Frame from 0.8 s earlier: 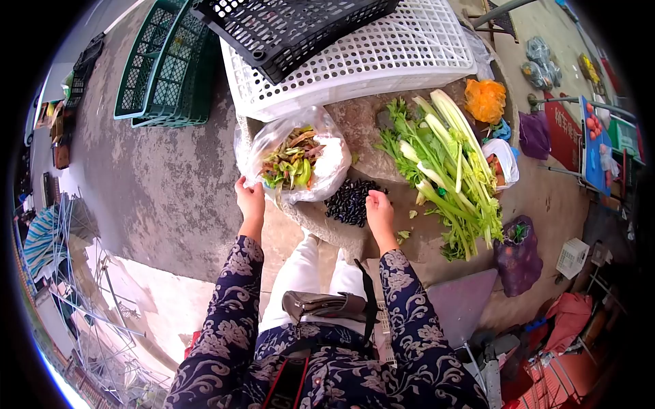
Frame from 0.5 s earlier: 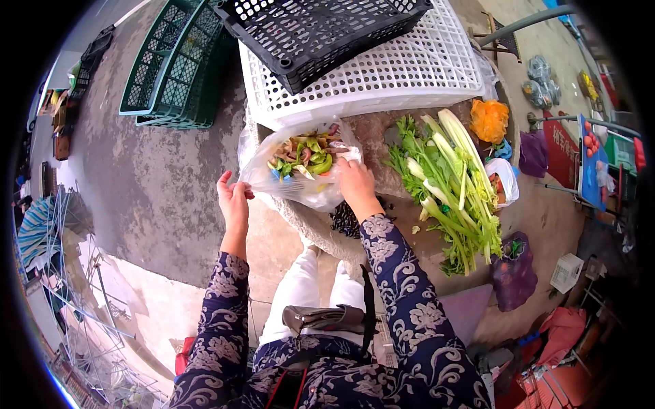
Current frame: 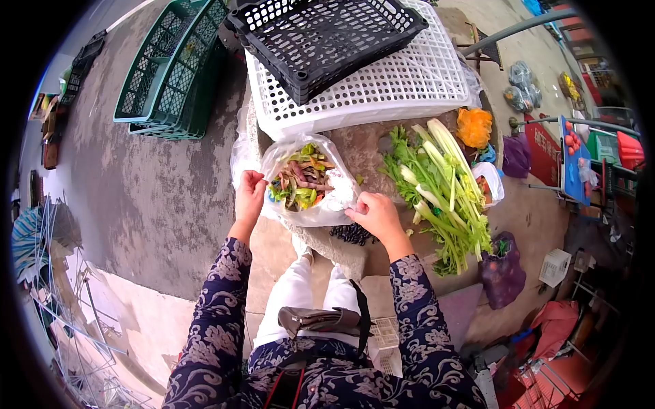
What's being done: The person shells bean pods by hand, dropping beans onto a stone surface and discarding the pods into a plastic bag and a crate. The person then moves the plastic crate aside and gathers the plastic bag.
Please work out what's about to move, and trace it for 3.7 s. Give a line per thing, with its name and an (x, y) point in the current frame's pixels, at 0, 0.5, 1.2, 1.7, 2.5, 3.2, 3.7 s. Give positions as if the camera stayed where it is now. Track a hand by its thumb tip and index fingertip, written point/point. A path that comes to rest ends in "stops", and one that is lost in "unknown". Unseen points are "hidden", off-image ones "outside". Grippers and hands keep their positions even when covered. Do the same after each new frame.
clear plastic bag of bean pods: (307, 182) (319, 186) (322, 216) (283, 215) (295, 243) (297, 294) (295, 362)
left hand: (264, 180)/(258, 175) (264, 155)/(261, 159) (288, 207)/(281, 177) (224, 175)/(231, 163) (262, 177)/(261, 173) (260, 230)/(263, 229) (283, 344)/(308, 336)
right hand: (353, 210)/(361, 207) (360, 219)/(364, 208) (328, 280)/(325, 267) (308, 269)/(318, 255) (302, 271)/(301, 276) (352, 315)/(337, 311) (329, 375)/(338, 360)

